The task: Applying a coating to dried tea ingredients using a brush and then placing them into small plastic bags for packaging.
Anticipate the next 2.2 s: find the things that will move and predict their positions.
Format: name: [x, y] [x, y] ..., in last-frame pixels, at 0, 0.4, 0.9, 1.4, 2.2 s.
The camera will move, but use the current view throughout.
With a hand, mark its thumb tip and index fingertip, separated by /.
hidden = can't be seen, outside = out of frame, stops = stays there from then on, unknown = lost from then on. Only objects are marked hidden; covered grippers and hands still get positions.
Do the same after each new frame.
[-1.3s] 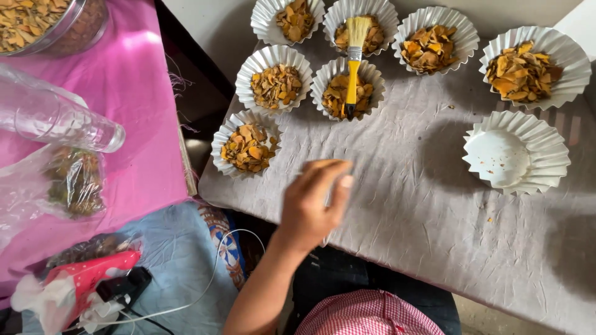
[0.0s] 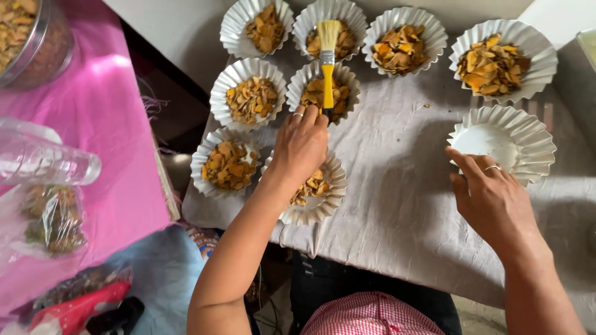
yellow-handled paintbrush: [328, 67] [351, 91] [417, 90] stops
fluted metal cup of dried pieces: [323, 93] [357, 120] [409, 117] stops
fluted metal cup of dried pieces: [305, 184] [305, 184] [305, 184] [302, 152] [324, 117]
left hand: [320, 135]/[322, 123] [355, 160]/[369, 152] [365, 201]/[374, 177] [318, 195]/[318, 188] [330, 159]/[333, 152]
right hand: [457, 179]/[452, 151] [451, 181]/[438, 156] [457, 180]/[454, 151] [431, 181]/[429, 158] [413, 177]/[415, 151]

